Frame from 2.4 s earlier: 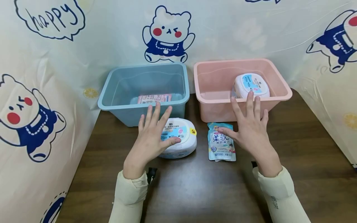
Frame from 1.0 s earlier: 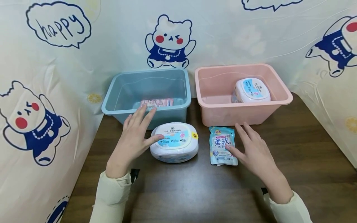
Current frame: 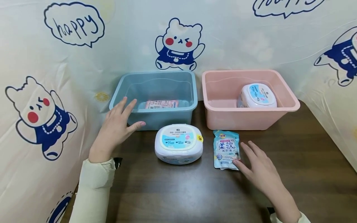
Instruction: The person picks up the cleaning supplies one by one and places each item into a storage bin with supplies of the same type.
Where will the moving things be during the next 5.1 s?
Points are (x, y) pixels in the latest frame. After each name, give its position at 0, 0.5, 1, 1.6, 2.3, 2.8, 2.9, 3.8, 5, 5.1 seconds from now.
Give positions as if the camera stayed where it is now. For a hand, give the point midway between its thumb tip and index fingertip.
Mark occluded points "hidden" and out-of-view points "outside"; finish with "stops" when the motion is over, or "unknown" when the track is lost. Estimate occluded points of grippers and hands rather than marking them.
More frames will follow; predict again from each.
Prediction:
left hand: (135, 112) (126, 107) (122, 100) (118, 98) stops
right hand: (232, 153) (233, 157) (233, 157) (234, 158) (229, 160) (232, 158) (232, 158) (230, 154) (233, 149) (232, 148)

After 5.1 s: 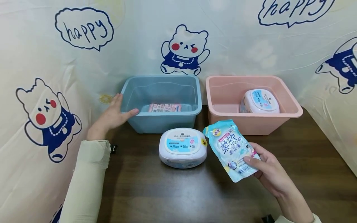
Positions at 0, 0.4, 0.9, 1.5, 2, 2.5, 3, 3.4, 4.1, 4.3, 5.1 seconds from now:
light blue detergent pouch: (231, 150) (226, 140) (217, 125) (204, 105) (200, 100) (193, 94) (189, 89) (186, 87) (181, 86) (180, 85) (179, 90)
right hand: (238, 152) (231, 142) (221, 127) (208, 106) (204, 99) (195, 94) (190, 89) (187, 86) (181, 84) (179, 84) (178, 87)

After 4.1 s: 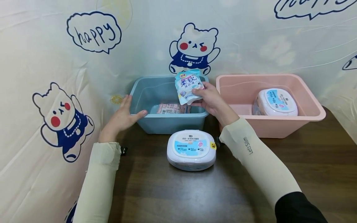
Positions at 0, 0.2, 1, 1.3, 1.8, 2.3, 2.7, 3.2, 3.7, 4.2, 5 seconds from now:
light blue detergent pouch: (189, 87) (188, 85) (187, 91) (188, 91) (187, 93) (190, 111) stops
right hand: (189, 85) (187, 84) (186, 88) (187, 88) (186, 87) (186, 86) (185, 86) (186, 90) (195, 99) (206, 107) (236, 120)

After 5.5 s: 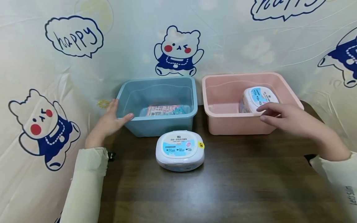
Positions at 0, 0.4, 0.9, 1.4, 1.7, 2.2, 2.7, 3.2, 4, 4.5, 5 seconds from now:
right hand: (254, 116) (273, 112) (287, 100) (280, 96) stops

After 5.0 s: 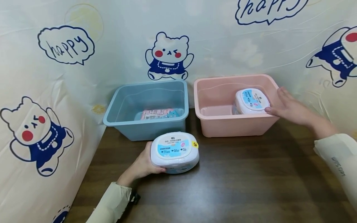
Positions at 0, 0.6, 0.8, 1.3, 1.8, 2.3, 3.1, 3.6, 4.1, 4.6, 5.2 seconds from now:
white oval tub with blue label and yellow sticker: (175, 152) (175, 147) (177, 147) (184, 143) (188, 134) (191, 121) (197, 101) (205, 92) (212, 84) (217, 83) (220, 89)
left hand: (156, 156) (157, 152) (158, 152) (165, 150) (167, 141) (170, 127) (179, 107) (190, 96) (198, 88) (206, 86) (211, 87)

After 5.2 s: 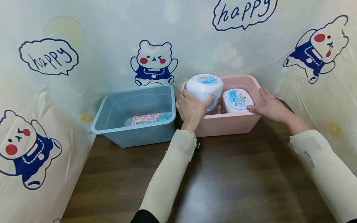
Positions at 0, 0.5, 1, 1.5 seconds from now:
white oval tub with blue label and yellow sticker: (204, 92) (206, 100) (208, 104) (207, 104)
left hand: (195, 90) (199, 96) (200, 101) (197, 109)

